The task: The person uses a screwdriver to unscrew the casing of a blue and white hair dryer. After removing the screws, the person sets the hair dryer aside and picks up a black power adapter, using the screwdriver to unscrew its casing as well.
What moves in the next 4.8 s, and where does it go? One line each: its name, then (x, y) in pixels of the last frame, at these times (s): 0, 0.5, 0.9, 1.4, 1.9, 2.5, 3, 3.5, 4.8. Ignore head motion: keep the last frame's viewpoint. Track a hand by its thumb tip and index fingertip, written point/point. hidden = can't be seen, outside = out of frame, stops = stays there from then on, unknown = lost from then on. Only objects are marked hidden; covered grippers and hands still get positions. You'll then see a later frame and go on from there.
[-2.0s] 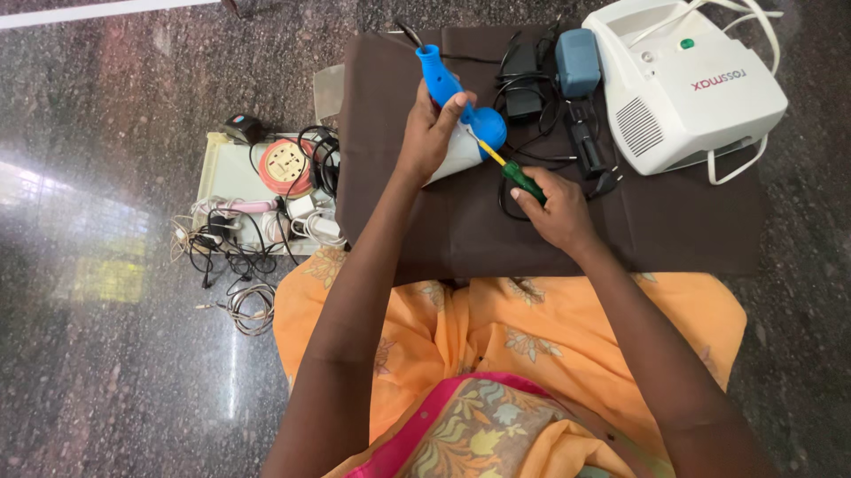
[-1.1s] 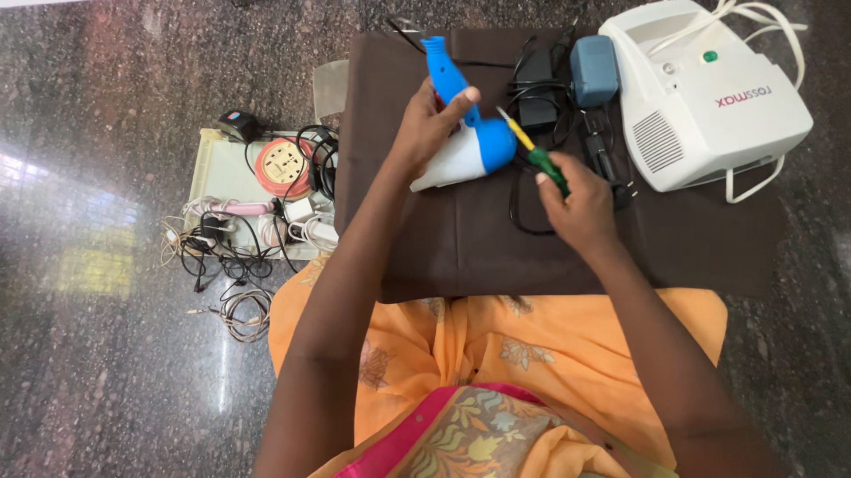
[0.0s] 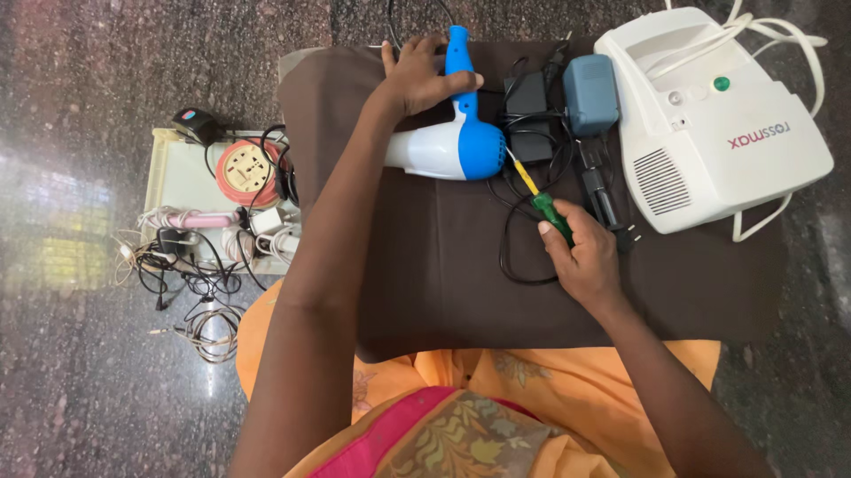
blue and white hair dryer: (459, 135) (468, 139) (459, 145) (467, 154) (467, 152) (467, 134) (463, 145) stops
green and yellow screwdriver: (543, 202) (546, 207) (557, 205) (521, 189) (512, 192) (517, 168) (522, 165) (518, 156) (517, 152)
left hand: (476, 89)/(456, 66) (481, 91)/(463, 68) (464, 104)/(467, 79) (474, 116)/(475, 80) (475, 113)/(476, 78) (479, 108)/(474, 60) (473, 130)/(484, 90) (473, 147)/(482, 109) (478, 142)/(484, 98)
right hand: (542, 224)/(551, 206) (545, 229)/(552, 212) (552, 222)/(557, 203) (528, 209)/(535, 180) (520, 213)/(524, 182) (520, 188)/(525, 157) (539, 167)/(533, 155) (525, 183)/(518, 163) (546, 170)/(530, 151)

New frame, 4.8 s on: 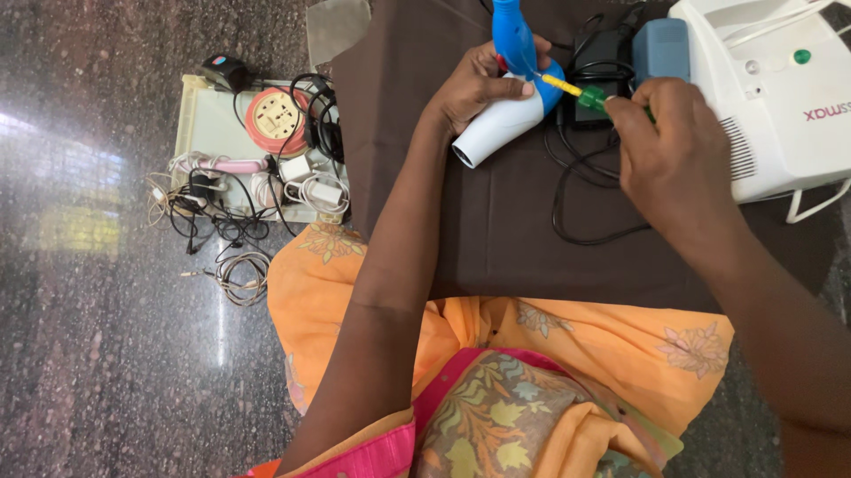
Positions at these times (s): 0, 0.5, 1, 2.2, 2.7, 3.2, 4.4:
green and yellow screwdriver: (593, 97) (603, 96) (606, 92) (595, 110) (607, 100) (600, 100) (614, 100)
left hand: (536, 94)/(545, 47) (534, 94)/(543, 46) (534, 92)/(544, 45) (536, 92)/(546, 45) (539, 93)/(551, 43) (539, 92)/(548, 44) (515, 64)/(527, 12)
right hand: (620, 118)/(610, 95) (651, 132)/(653, 96) (636, 124)/(647, 87) (610, 149)/(625, 109) (634, 82)/(618, 95) (614, 115)/(624, 101) (627, 127)/(629, 93)

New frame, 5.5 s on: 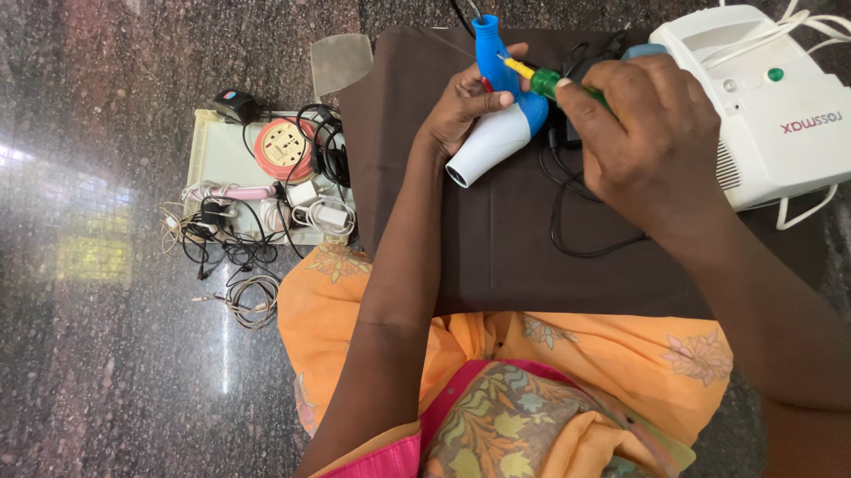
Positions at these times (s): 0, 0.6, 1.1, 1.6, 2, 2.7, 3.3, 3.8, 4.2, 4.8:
blue and white hair dryer: (507, 117) (507, 116) (506, 114) (508, 115) (507, 116) (510, 125) (513, 139) stops
green and yellow screwdriver: (548, 84) (570, 66) (574, 49) (582, 52) (568, 53) (558, 53) (563, 55) (605, 113) (590, 123) (585, 121)
left hand: (511, 101)/(518, 66) (513, 99)/(521, 47) (513, 94)/(517, 64) (510, 98)/(519, 53) (510, 97)/(514, 69) (513, 101)/(525, 65) stops
right hand: (582, 106)/(566, 87) (627, 92)/(620, 70) (645, 75)/(634, 47) (657, 41)/(657, 31) (635, 59)/(656, 45) (610, 71)/(619, 46) (628, 78)/(616, 59) (663, 126)/(660, 113) (630, 141)/(630, 116) (623, 124)/(647, 112)

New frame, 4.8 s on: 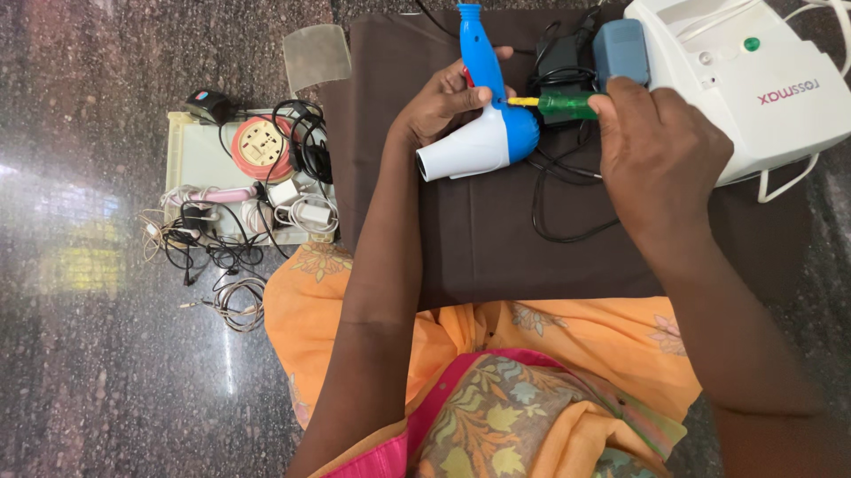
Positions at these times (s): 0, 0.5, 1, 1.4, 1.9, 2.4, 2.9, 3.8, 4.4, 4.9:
green and yellow screwdriver: (556, 105) (557, 99) (549, 104) (539, 84) (551, 73) (541, 77) (547, 92) (548, 97) (547, 105) (561, 50)
right hand: (594, 106)/(617, 92) (591, 78)/(627, 91) (569, 92)/(601, 109) (559, 91)/(569, 80) (584, 28)/(600, 16) (558, 45)/(600, 46) (550, 75)/(575, 67) (551, 115)/(559, 73) (561, 123)/(547, 98) (573, 67)/(587, 40)

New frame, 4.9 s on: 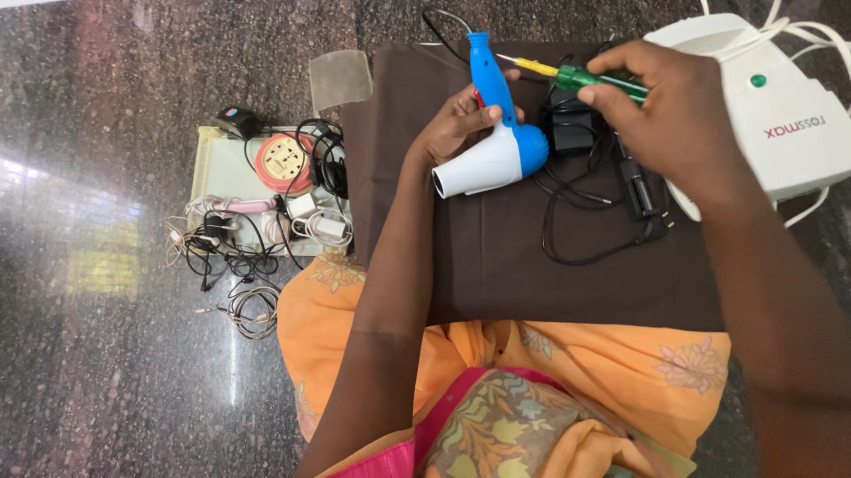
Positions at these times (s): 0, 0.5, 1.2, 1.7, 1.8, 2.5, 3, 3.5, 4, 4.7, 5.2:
blue and white hair dryer: (504, 141) (503, 144) (504, 135) (506, 136) (504, 133) (499, 125) stops
green and yellow screwdriver: (576, 78) (556, 83) (544, 76) (558, 80) (552, 83) (535, 87) (545, 97) (547, 99) (547, 79) (549, 67) (556, 77)
left hand: (501, 111)/(512, 76) (500, 112)/(509, 87) (496, 93)/(507, 88) (504, 97)/(511, 87) (499, 98)/(505, 85) (502, 97)/(494, 39) (497, 101)/(491, 44) (502, 102)/(496, 43) (459, 70)/(494, 45) stops
right hand: (587, 94)/(600, 70) (568, 101)/(576, 84) (532, 106)/(546, 74) (551, 70)/(554, 78) (553, 116)/(555, 59) (553, 105)/(551, 92) (540, 125)/(547, 74) (553, 99)/(541, 94) (548, 74)/(567, 59) (564, 52)/(575, 57) (594, 38)/(590, 45)

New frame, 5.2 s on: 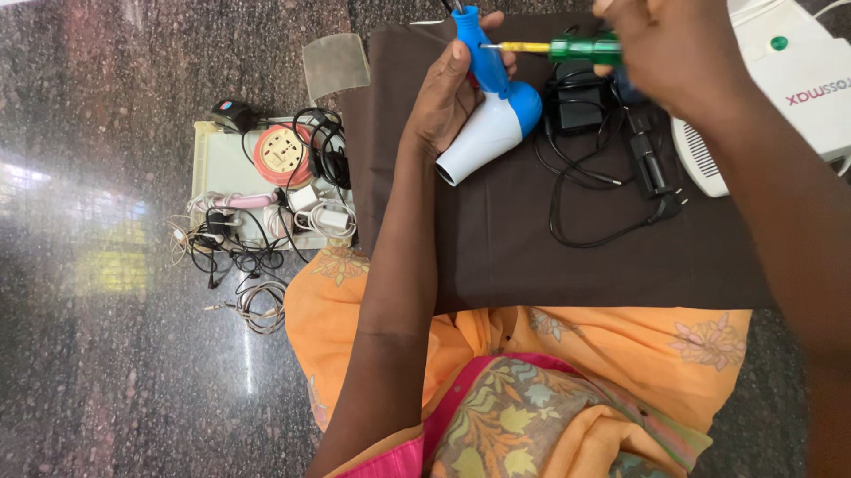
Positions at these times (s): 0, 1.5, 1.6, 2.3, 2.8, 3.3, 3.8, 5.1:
green and yellow screwdriver: (565, 49) (567, 95) (559, 97) (567, 114) (574, 104) (583, 98) stops
right hand: (607, 2)/(602, 11) (590, 113)/(596, 76) (599, 116)/(591, 97) (592, 151)/(593, 112) (608, 111)/(610, 89) (642, 50)/(634, 67) (615, 86)/(608, 92) (626, 85)/(621, 89)

